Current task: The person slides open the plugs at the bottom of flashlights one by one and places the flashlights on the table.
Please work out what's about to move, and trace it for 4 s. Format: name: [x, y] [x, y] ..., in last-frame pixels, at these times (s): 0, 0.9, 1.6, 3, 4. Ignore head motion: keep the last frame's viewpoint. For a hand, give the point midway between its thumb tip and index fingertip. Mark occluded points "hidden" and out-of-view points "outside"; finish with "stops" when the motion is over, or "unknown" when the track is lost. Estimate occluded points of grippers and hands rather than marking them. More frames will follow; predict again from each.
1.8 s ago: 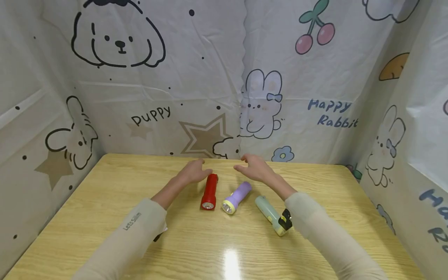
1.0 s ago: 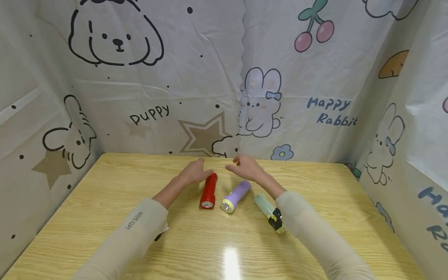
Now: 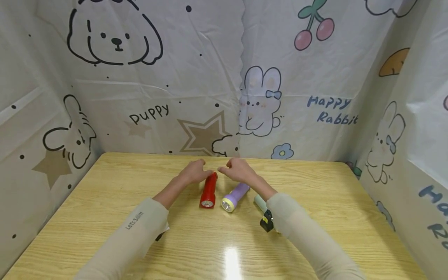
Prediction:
left hand: [204, 166] [204, 169] [204, 176] stops
right hand: [219, 169] [215, 177] [213, 180] [207, 183] [205, 184]

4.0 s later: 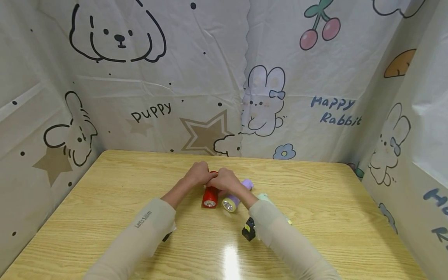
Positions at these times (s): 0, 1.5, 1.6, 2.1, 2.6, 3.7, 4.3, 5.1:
red flashlight: [211, 191] [211, 185] [211, 184] [212, 182] [214, 179] [216, 174] [216, 169] [218, 168]
left hand: [208, 175] [205, 169] [205, 169] [206, 166] [207, 162] [209, 159] [208, 156] [209, 155]
right hand: [207, 184] [207, 179] [207, 179] [208, 174] [208, 169] [210, 164] stops

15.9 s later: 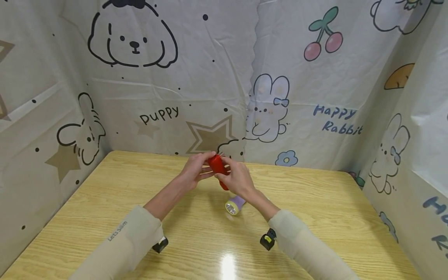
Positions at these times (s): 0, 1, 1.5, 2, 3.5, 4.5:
red flashlight: [220, 170] [220, 171] [221, 171] [220, 173] [219, 179] [217, 182]
left hand: [211, 154] [212, 159] [212, 159] [211, 159] [210, 162] [210, 164]

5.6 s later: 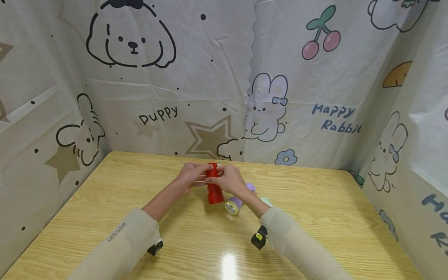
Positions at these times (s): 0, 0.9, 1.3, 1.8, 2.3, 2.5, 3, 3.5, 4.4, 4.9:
left hand: [208, 167] [207, 170] [206, 171] [205, 171] [206, 170] [206, 170] [207, 171] [207, 173] [206, 178] [207, 179]
right hand: [205, 176] [204, 180] [204, 181] [204, 182] [204, 181] [204, 181] [205, 181] [206, 183] stops

